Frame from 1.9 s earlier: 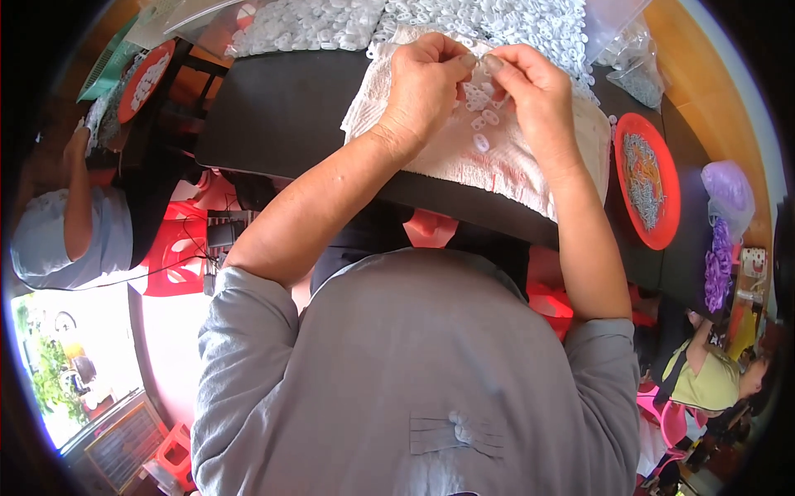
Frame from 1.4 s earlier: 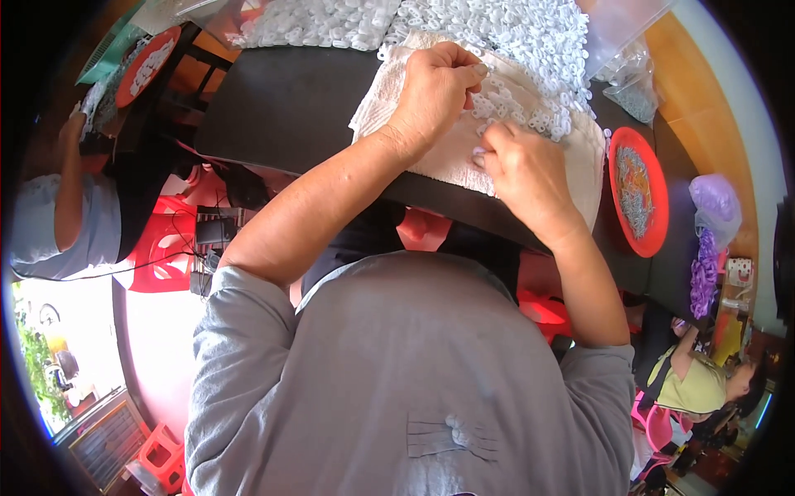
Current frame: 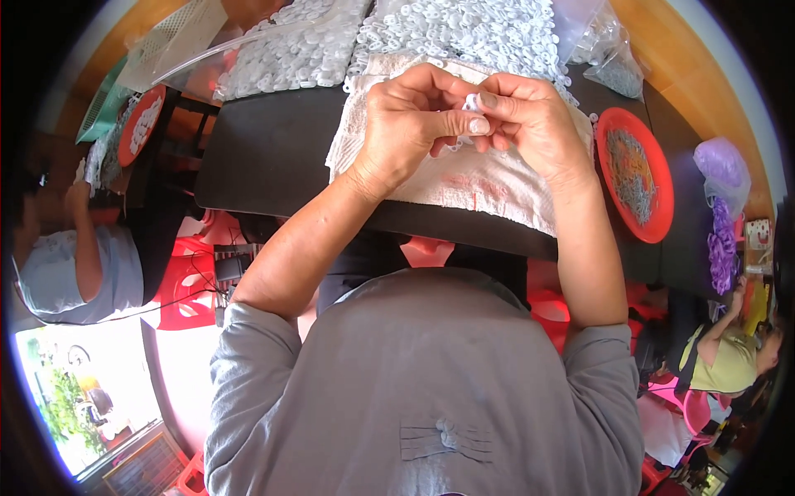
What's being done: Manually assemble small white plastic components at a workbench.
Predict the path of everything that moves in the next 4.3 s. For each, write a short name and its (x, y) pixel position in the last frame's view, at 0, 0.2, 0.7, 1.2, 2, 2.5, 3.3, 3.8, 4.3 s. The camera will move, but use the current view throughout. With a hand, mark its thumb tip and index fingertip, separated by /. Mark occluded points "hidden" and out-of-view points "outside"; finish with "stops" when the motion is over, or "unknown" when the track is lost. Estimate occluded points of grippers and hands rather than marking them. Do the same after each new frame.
white oval plastic shell: (473, 103) (476, 109) (477, 104) (473, 117) (424, 64) hidden hidden hidden hidden
left hand: (480, 116)/(466, 98) (483, 123)/(473, 106) (483, 123)/(472, 95) (486, 138)/(472, 115) (434, 65)/(416, 59) (390, 120)/(394, 110) (405, 202)/(418, 190) (410, 203)/(421, 193) (421, 184)/(422, 183)
right hand: (482, 92)/(476, 108) (486, 96)/(477, 112) (492, 91)/(478, 105) (482, 106)/(475, 121) (496, 93)/(483, 108) (513, 307)/(512, 302) (543, 248)/(549, 235) (541, 219)/(548, 205) (515, 186)/(527, 171)

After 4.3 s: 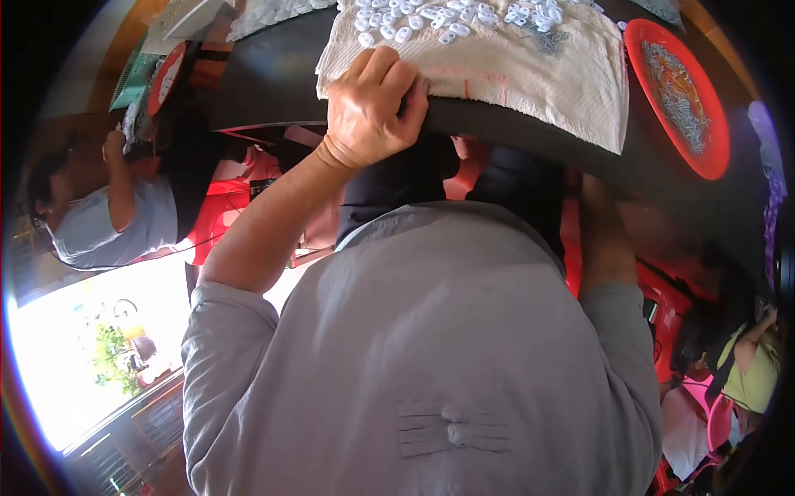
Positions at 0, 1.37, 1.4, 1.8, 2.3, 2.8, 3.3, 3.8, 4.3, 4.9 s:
left hand: (417, 83)/(414, 79) (427, 74)/(417, 78) (427, 74)/(417, 77) (490, 101)/(490, 63) (522, 41)/(520, 37) (530, 30)/(529, 28) outside (508, 4)/(509, 15) outside (323, 46)/(323, 44)
right hand: (557, 117)/(570, 103) (511, 184)/(524, 171) (502, 189)/(513, 176) (572, 70)/(560, 80) (572, 61)/(575, 56) (553, 28)/(549, 11) outside (146, 182)/(152, 165) (181, 481)/(164, 465) (182, 464)/(171, 437)

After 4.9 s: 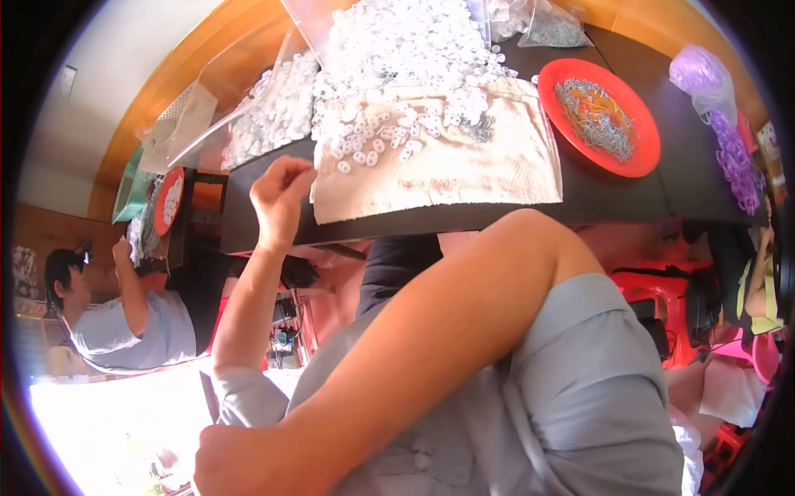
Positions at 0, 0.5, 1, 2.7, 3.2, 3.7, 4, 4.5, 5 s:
left hand: (311, 172)/(311, 170) (408, 144)/(407, 138) (415, 153)/(412, 151) (385, 106)/(385, 109) (384, 101)/(384, 104) (381, 101)/(380, 104) (382, 102)/(380, 107) (373, 101)/(371, 105) (372, 93)/(374, 97)
right hand: outside (287, 440)/(272, 424) (414, 94)/(408, 100) unknown

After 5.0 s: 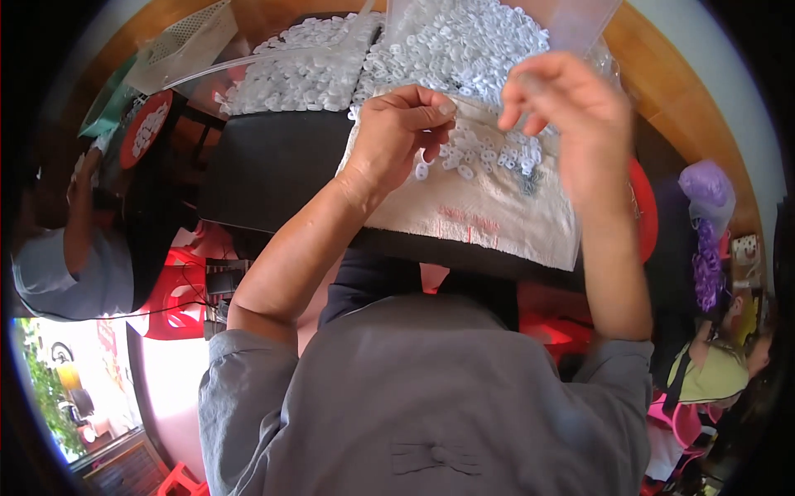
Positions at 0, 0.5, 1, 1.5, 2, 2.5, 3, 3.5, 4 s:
left hand: (447, 106)/(445, 111) (450, 113)/(453, 117) (455, 121)/(456, 123) (453, 122)/(452, 124) (458, 129)/(455, 133) (462, 124)/(458, 128) (418, 97)/(420, 102) (427, 97)/(424, 102) (424, 93)/(421, 97)
right hand: (531, 76)/(516, 75) (480, 117)/(476, 117) (476, 123)/(469, 118) (469, 123)/(464, 124) (475, 130)/(469, 130) (480, 117)/(481, 111) (648, 446)/(687, 441) (681, 375)/(670, 356) (603, 184)/(595, 171)

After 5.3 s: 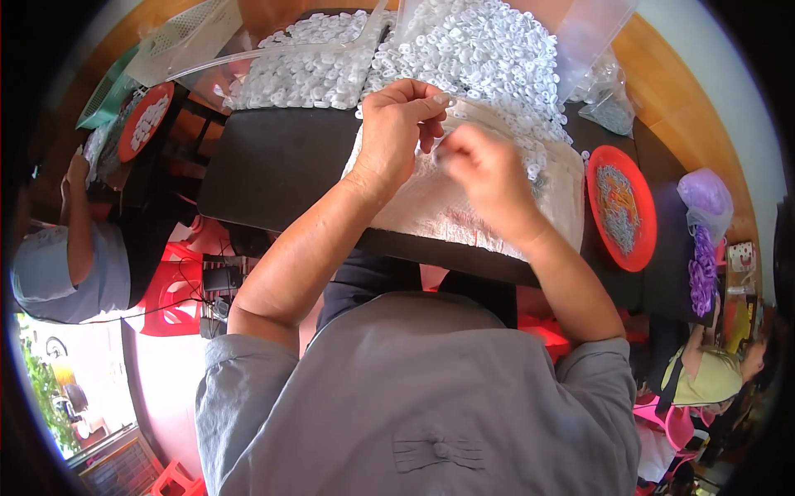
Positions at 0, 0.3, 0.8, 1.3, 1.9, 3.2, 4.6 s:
white oval plastic shell: (440, 151) (489, 116) (484, 118) (481, 117) (490, 124) hidden hidden
white oval plastic shell: hidden hidden hidden hidden hidden (429, 191) (493, 135)
left hand: (440, 97)/(440, 102) (457, 108)/(457, 112) (460, 112)/(459, 118) (464, 115)/(461, 117) (471, 126)/(465, 130) (442, 98)/(444, 103) (489, 143)/(487, 121)
right hand: (445, 161)/(447, 151) (493, 114)/(486, 118) (489, 115)/(480, 118) (492, 116)/(480, 118) (498, 120)/(489, 121) (436, 186)/(439, 184) (500, 130)/(494, 142)

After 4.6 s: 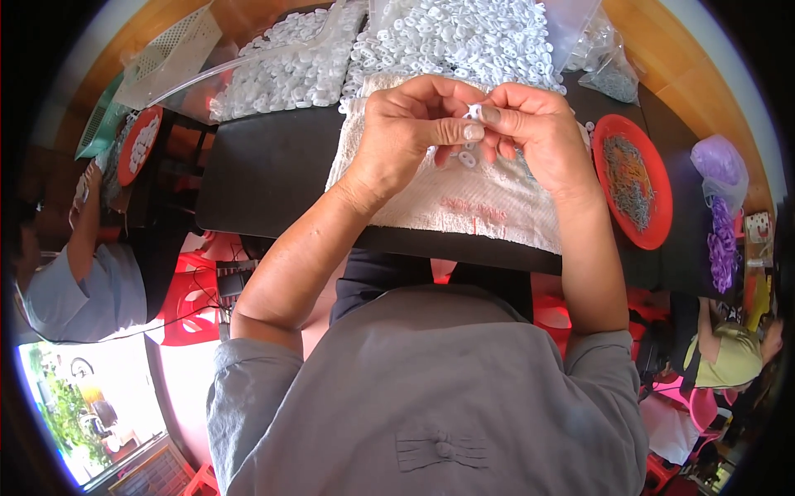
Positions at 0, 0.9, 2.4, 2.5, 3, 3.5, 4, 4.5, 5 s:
left hand: (474, 122)/(471, 98) (481, 143)/(470, 124) (485, 151)/(479, 143) (487, 146)/(480, 140) (491, 158)/(492, 155) (489, 198)/(492, 198) (484, 196)/(492, 196) (479, 193)/(480, 195) (486, 189)/(485, 181)
right hand: (485, 107)/(481, 121) (479, 118)/(472, 133) (540, 166)/(545, 159) (541, 170)/(547, 162) (555, 164)/(555, 160) (558, 180)/(554, 175) (555, 188)/(552, 185) (560, 179)/(557, 176) (565, 176)/(562, 173)

